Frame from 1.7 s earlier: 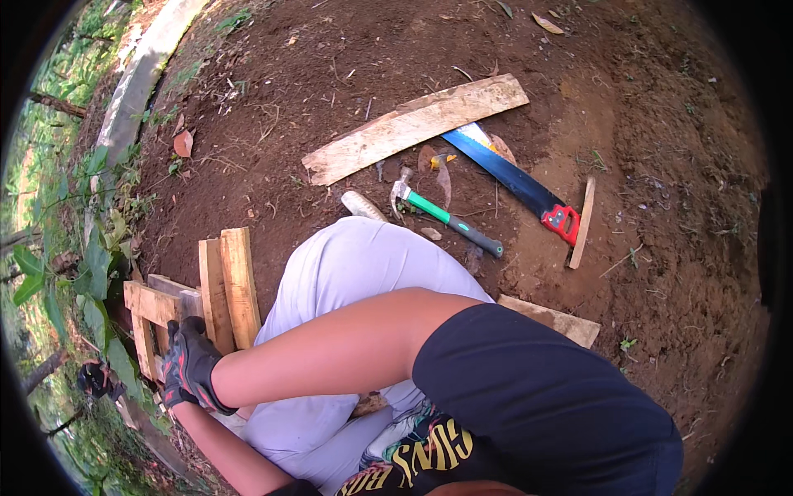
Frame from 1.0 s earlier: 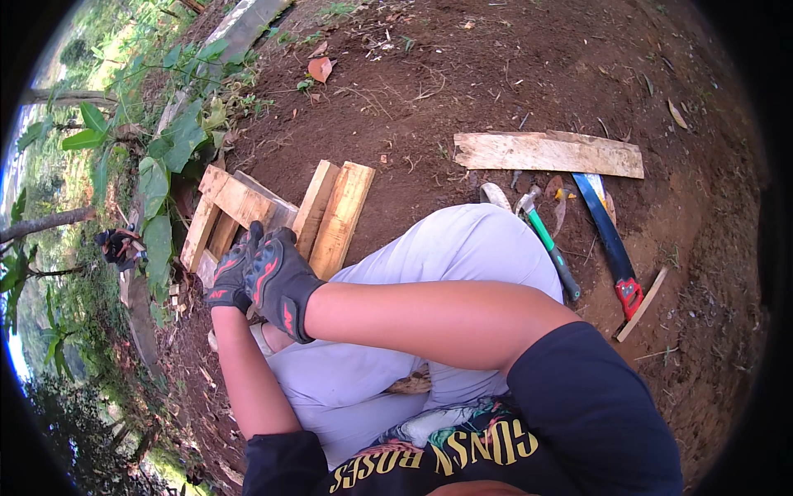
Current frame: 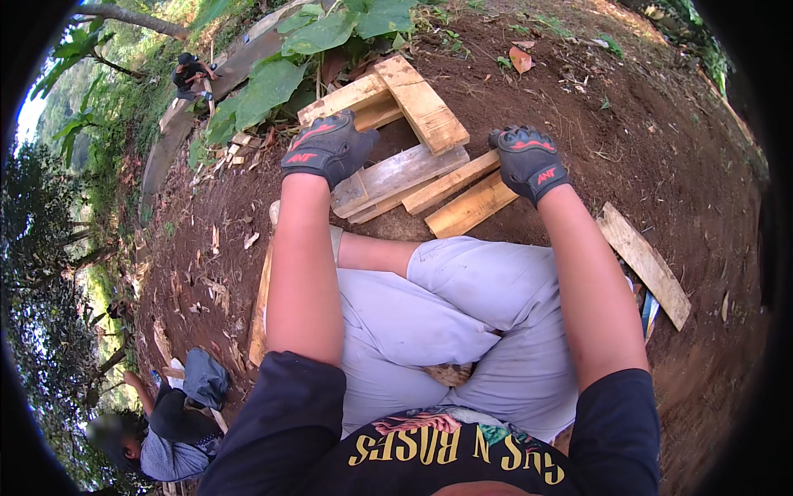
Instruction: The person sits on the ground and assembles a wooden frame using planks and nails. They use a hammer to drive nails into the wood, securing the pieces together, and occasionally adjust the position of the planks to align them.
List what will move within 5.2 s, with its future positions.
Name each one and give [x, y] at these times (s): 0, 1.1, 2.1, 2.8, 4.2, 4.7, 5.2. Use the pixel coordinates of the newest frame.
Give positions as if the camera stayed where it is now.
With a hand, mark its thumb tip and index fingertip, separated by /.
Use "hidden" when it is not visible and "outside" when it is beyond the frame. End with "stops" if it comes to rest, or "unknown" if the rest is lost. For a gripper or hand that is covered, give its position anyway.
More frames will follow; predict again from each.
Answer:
short thick wooden plank: [455, 181] [437, 161] [404, 144] [402, 144] [375, 129] [403, 140] [395, 152]
left hand: [370, 135]/[346, 123] [440, 150]/[408, 134] [383, 129]/[379, 130] [389, 124]/[375, 135] [370, 112]/[367, 102] [428, 164]/[405, 100] [448, 153]/[427, 109]
right hand: [506, 151]/[500, 144] [482, 126]/[478, 125] [474, 147]/[468, 111] [473, 157]/[460, 111] [433, 138]/[432, 118] [448, 150]/[438, 110] [511, 173]/[502, 153]

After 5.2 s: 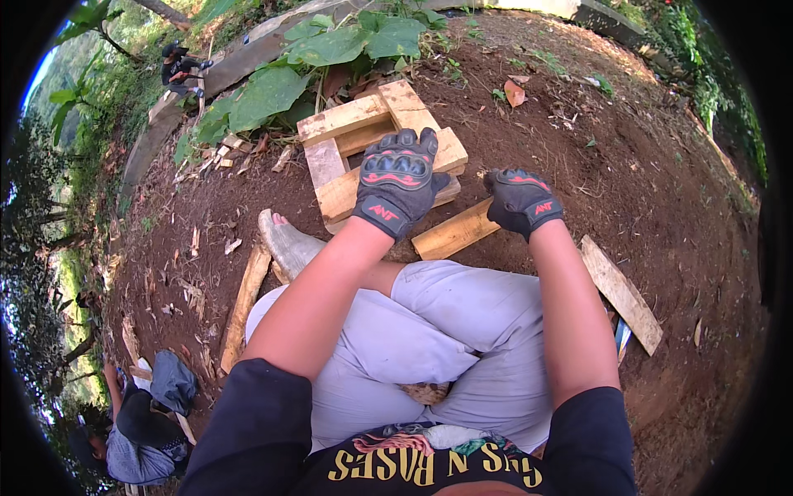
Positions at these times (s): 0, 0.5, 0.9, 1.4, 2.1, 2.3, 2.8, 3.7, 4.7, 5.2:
right hand: [499, 204]/[492, 184] [487, 205]/[482, 176] [467, 184]/[463, 134] stops

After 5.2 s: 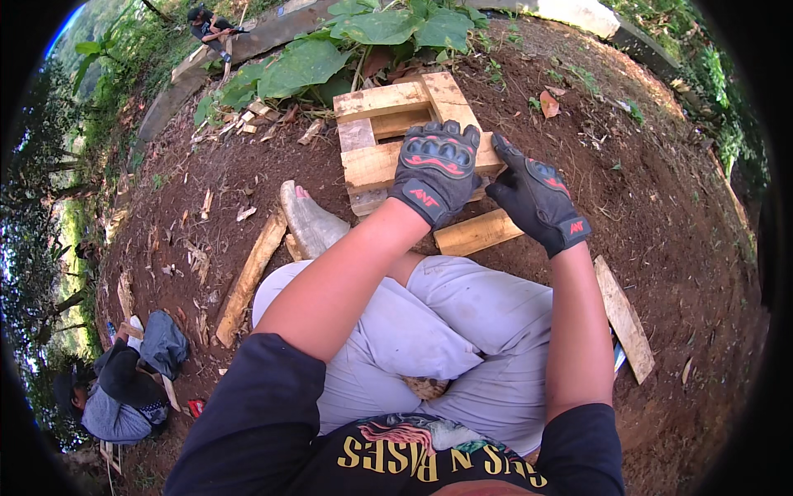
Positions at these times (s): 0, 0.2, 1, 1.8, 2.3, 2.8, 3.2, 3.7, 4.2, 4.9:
left hand: [475, 178]/[469, 135] [474, 176]/[468, 135] [478, 178]/[471, 132] [457, 170]/[468, 131] [473, 177]/[468, 134] [472, 174]/[469, 135] [473, 175]/[470, 133] [458, 127]/[431, 105] [468, 148]/[434, 137] [488, 127]/[432, 121]

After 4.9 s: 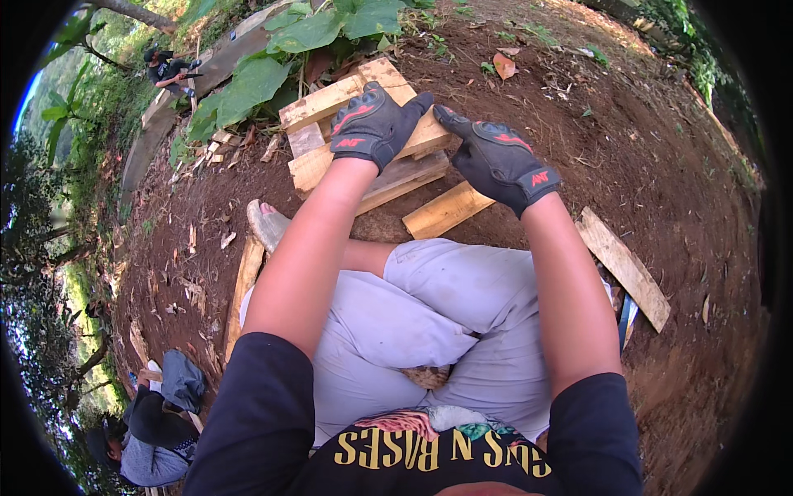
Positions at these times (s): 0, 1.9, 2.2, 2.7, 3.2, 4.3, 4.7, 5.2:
short thick wooden plank: [372, 151] [372, 148] [389, 137] [401, 126] [400, 128] [409, 139] [400, 142] [384, 145]
long rough wooden stick: [243, 293] [243, 293] [243, 293] [243, 293] [243, 293] [258, 289] [226, 291] [459, 33]
left hand: [432, 101]/[378, 110] [440, 152]/[420, 101] [450, 147]/[435, 103] [461, 134]/[444, 91] [458, 137]/[448, 101] [478, 165]/[469, 129] [480, 165]/[468, 129] [449, 155]/[428, 105]
right hand: [459, 155]/[443, 110] [631, 265]/[620, 262] [633, 250]/[625, 259] [637, 244]/[631, 256] [652, 276]/[654, 293] [273, 239]/[274, 232] [227, 282]/[224, 258] [636, 113]/[637, 93]

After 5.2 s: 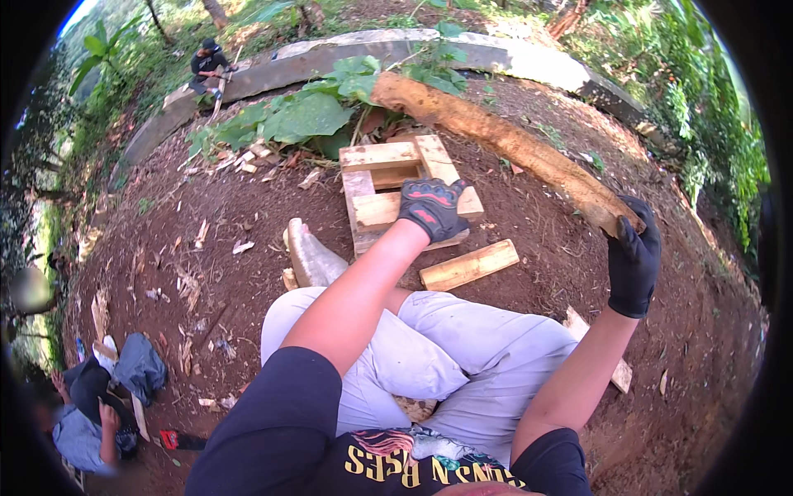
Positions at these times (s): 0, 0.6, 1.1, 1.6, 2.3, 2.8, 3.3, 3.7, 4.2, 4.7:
long rough wooden stick: [514, 143] [581, 235] [539, 250] [519, 244] [503, 243] [508, 246] [482, 242] [489, 242] [491, 233] [481, 229]
left hand: [468, 228]/[459, 184] [463, 210]/[445, 179] [468, 215]/[447, 180] [467, 216]/[445, 180] [470, 217]/[449, 180] [475, 219]/[454, 182] [472, 219]/[453, 186] [472, 231]/[454, 185] [442, 241]/[446, 182] [441, 236]/[444, 180]
right hand: [614, 215]/[618, 201] [625, 288]/[633, 280] [607, 287]/[606, 288] [582, 269]/[574, 269] [503, 260]/[498, 226] [492, 252]/[481, 216] [466, 253]/[464, 219] [494, 264]/[497, 232] [493, 252]/[497, 225] [491, 249]/[495, 218]

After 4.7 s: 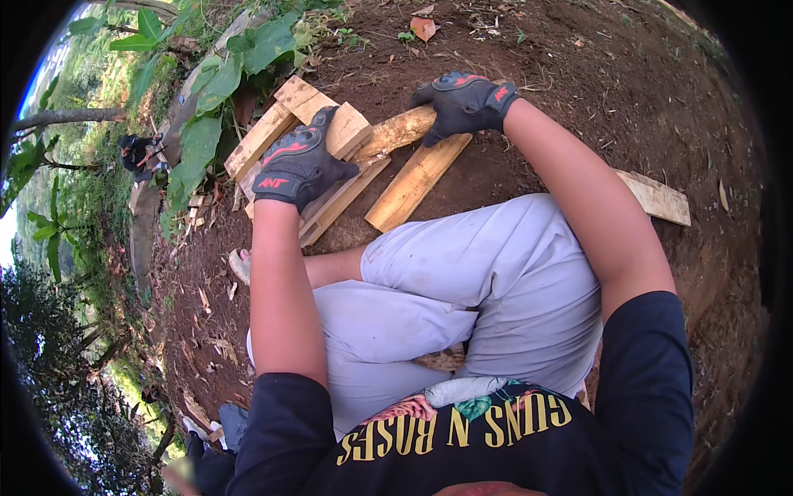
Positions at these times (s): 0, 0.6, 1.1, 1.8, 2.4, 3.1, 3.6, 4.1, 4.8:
long rough wooden stick: [403, 129] [416, 118] [416, 118] [416, 118] [416, 118] [416, 118] hidden hidden hidden
thin pale wooden board: [648, 196] [625, 191] [619, 182] [624, 161] [480, 117] [344, 141] [316, 163] [329, 154] [317, 167]
left hand: [356, 171]/[325, 112] [350, 173]/[325, 111] [363, 160]/[342, 111] [352, 147]/[342, 107] [358, 163]/[339, 112] [365, 165]/[343, 112] [363, 172]/[341, 111] [354, 176]/[327, 110] [357, 168]/[329, 121]
right hand: [431, 142]/[419, 104] [607, 191]/[618, 152] [660, 208]/[653, 175] [650, 201]/[660, 157] [595, 137]/[561, 77] [480, 117]/[424, 82] [443, 139]/[386, 104] [442, 147]/[394, 95] [435, 152]/[409, 100]

